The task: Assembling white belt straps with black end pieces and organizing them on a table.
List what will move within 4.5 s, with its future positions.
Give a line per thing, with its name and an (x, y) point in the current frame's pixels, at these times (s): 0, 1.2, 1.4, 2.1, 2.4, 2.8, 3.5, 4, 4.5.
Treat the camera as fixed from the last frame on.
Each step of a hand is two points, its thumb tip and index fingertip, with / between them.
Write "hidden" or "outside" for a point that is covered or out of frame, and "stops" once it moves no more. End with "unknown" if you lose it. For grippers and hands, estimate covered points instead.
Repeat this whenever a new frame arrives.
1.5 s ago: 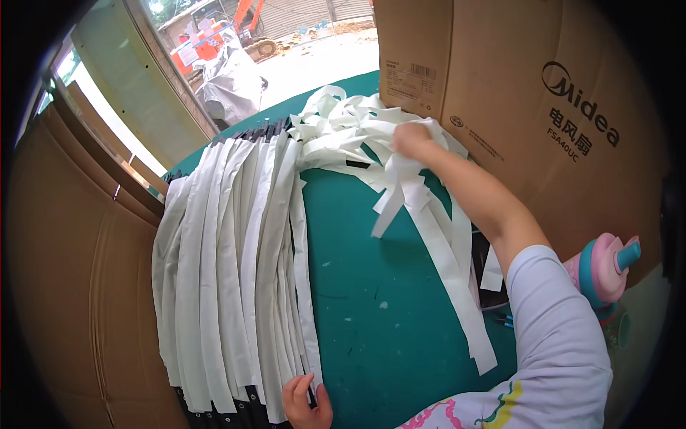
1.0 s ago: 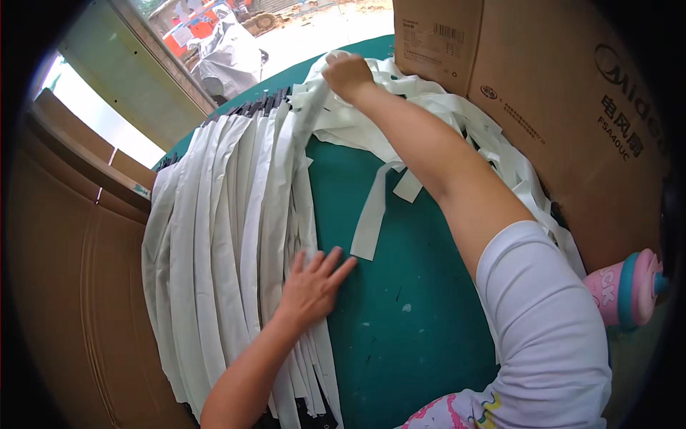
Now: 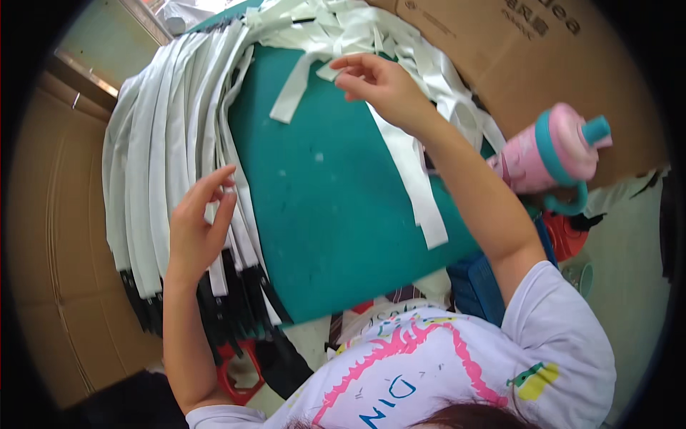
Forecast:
white strap with black ends: (240, 188) (240, 188) (240, 188) (240, 188) (240, 188) (192, 213) (249, 153) (318, 182) (407, 115)
left hand: (241, 199)/(244, 173) (371, 390)/(370, 377) (350, 413)/(345, 403) (269, 422)/(258, 418) outside (169, 318)/(114, 302) (273, 281)/(228, 250) (272, 271)/(250, 260) (225, 252)/(208, 242)
right hand: (352, 85)/(345, 76) (378, 374)/(381, 364) (381, 374)/(377, 361) (475, 345)/(481, 333) (372, 405)/(366, 392) (169, 226)/(204, 219) (235, 163)/(240, 167) (341, 238)/(333, 197) (436, 177)/(428, 143)

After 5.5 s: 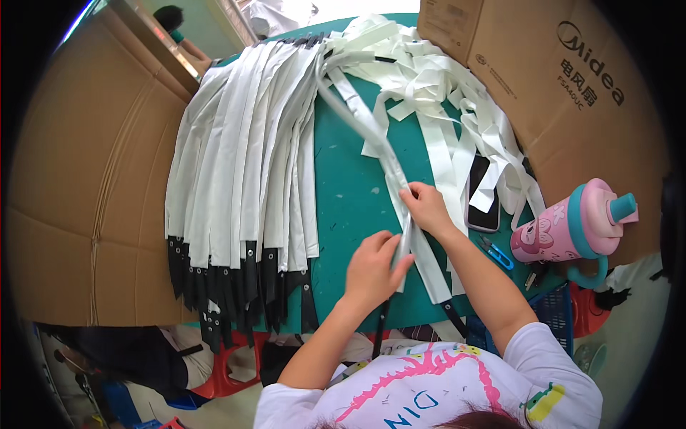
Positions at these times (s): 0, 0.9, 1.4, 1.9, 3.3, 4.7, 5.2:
white strap with black ends: (309, 177) (298, 194) (328, 191) (383, 201) hidden hidden hidden
white strap with black ends: hidden hidden hidden hidden (226, 224) (307, 182) hidden
white strap with black ends: hidden hidden hidden hidden hidden (281, 197) (311, 181)
left hand: (410, 258)/(399, 238) (306, 244)/(296, 242) (330, 229)/(332, 231) (417, 273)/(404, 245) (230, 273)/(228, 270) (276, 235)/(275, 247) (344, 250)/(338, 250)
right hand: (397, 197)/(402, 196) (390, 216)/(386, 199) (412, 214)/(417, 182) (413, 201)/(408, 180) (327, 239)/(321, 237) (312, 205)/(324, 203) (312, 210)/(292, 212)

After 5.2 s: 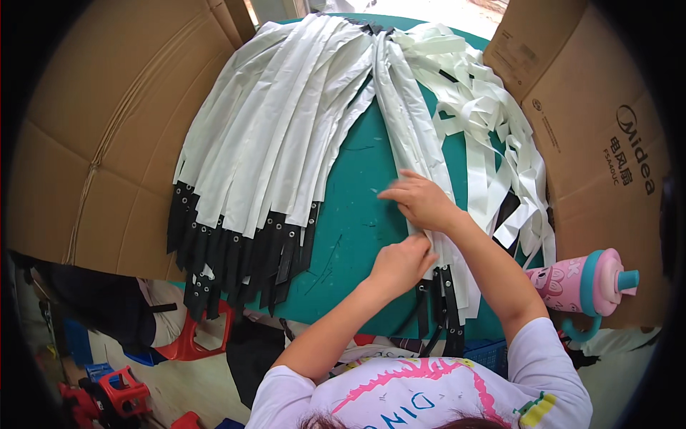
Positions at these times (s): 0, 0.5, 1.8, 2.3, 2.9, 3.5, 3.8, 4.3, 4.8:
white strap with black ends: (403, 166) (417, 148) hidden hidden hidden hidden hidden hidden hidden
white strap with black ends: hidden hidden (380, 131) (384, 116) (464, 155) hidden hidden hidden hidden
white strap with black ends: hidden hidden hidden hidden hidden (417, 137) (459, 164) hidden hidden
white strap with black ends: hidden hidden hidden hidden hidden hidden hidden (429, 139) (448, 156)
left hand: (424, 249)/(415, 247) (337, 207)/(326, 204) (464, 232)/(458, 229) (370, 142)/(366, 141) (398, 174)/(392, 157) (412, 173)/(404, 169) (437, 187)/(427, 185) (438, 180)/(433, 179) (348, 168)/(341, 170)
right hand: (401, 197)/(381, 192) (402, 177)/(401, 175) (449, 176)/(453, 172) (473, 183)/(463, 168) (467, 175)/(468, 169) (472, 181)/(466, 181) (464, 189)/(470, 180) (457, 181)/(455, 173) (456, 184)/(464, 189)

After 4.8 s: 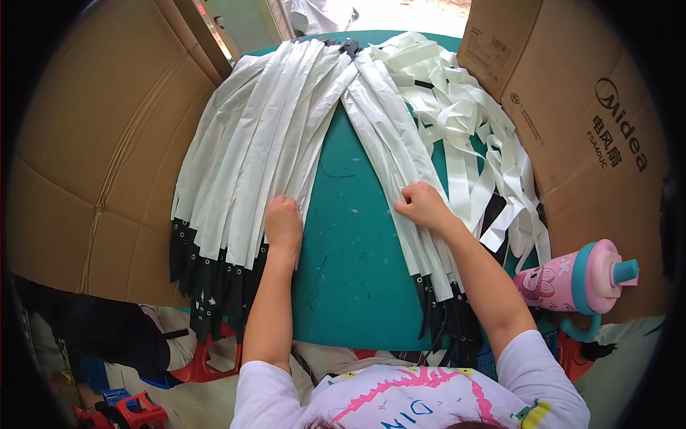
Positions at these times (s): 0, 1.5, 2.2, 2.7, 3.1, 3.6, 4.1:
left hand: (297, 202)/(292, 205) (278, 213)/(257, 197) (263, 227)/(241, 214) (268, 221)/(251, 211) (241, 222)/(235, 227) (344, 238)/(333, 232) (318, 231)/(321, 224)
right hand: (401, 204)/(411, 207) (381, 187)/(381, 179) (359, 198)/(358, 174) (355, 191)/(354, 172) (359, 203)/(350, 196) (362, 199)/(354, 171) (347, 198)/(314, 190)

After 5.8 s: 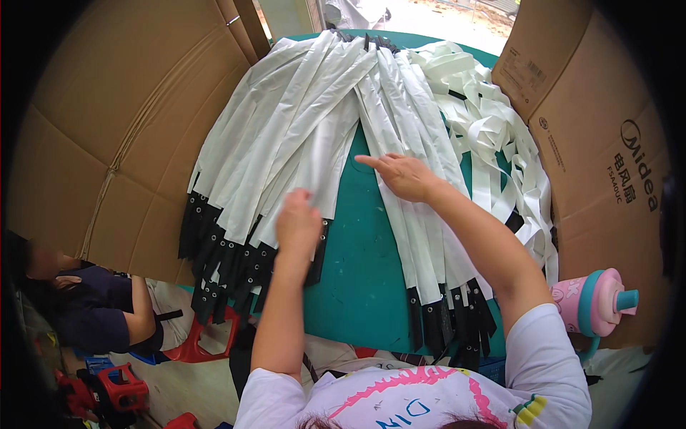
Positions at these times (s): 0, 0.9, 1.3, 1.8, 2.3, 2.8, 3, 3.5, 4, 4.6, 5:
white strap with black ends: hidden hidden hidden hidden (359, 176) (389, 173) hidden hidden hidden hidden hidden
white strap with black ends: hidden hidden hidden hidden hidden hidden (318, 170) (413, 183) hidden hidden hidden
white strap with black ends: hidden hidden hidden hidden hidden hidden hidden hidden (305, 151) (411, 160) hidden
left hand: (313, 210)/(308, 199) (386, 221)/(382, 212) (295, 224)/(281, 208) (337, 218)/(327, 212) (370, 230)/(366, 235) (330, 228)/(316, 211) (320, 222)/(311, 210) (436, 232)/(433, 227) (298, 204)/(285, 190) (315, 191)/(299, 179) (405, 218)/(397, 221)
right hand: (388, 174)/(363, 167) (384, 172)/(363, 169) (390, 179)/(371, 174) (385, 181)/(379, 183) (375, 171)/(354, 166) (384, 176)/(391, 173) (407, 174)/(411, 172) (402, 170)/(417, 177) (420, 181)/(408, 162) (429, 183)/(408, 178) (397, 163)/(404, 141)

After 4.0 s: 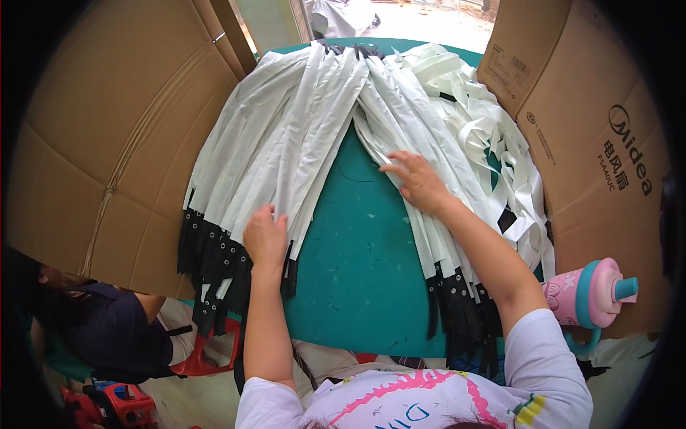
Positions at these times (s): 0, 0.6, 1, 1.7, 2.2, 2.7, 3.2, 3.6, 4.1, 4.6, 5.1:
white strap with black ends: (288, 166) (392, 168) hidden hidden hidden hidden hidden hidden hidden hidden hidden
white strap with black ends: hidden hidden hidden (383, 172) (401, 183) hidden hidden hidden hidden hidden hidden
white strap with black ends: hidden hidden hidden hidden hidden hidden hidden hidden (348, 177) (395, 195) hidden
white strap with black ends: hidden hidden hidden hidden hidden hidden hidden hidden hidden (317, 177) (385, 200)
left hand: (284, 218)/(272, 204) (299, 204)/(284, 193) (387, 225)/(380, 229) (397, 234)/(395, 222) (268, 219)/(253, 205) (354, 224)/(354, 217) (321, 206)/(303, 192) (379, 229)/(369, 219) (351, 231)/(345, 220) (321, 218)/(310, 214) (377, 232)/(376, 226)
right hand: (402, 188)/(389, 170) (411, 189)/(390, 186) (379, 172)/(386, 150) (385, 176)/(383, 167) (411, 172)/(400, 158) (395, 186)/(384, 157) (401, 158)/(396, 135) (382, 175)/(388, 161) (388, 179)/(356, 172) (398, 183)/(386, 182) (386, 182)/(357, 182)

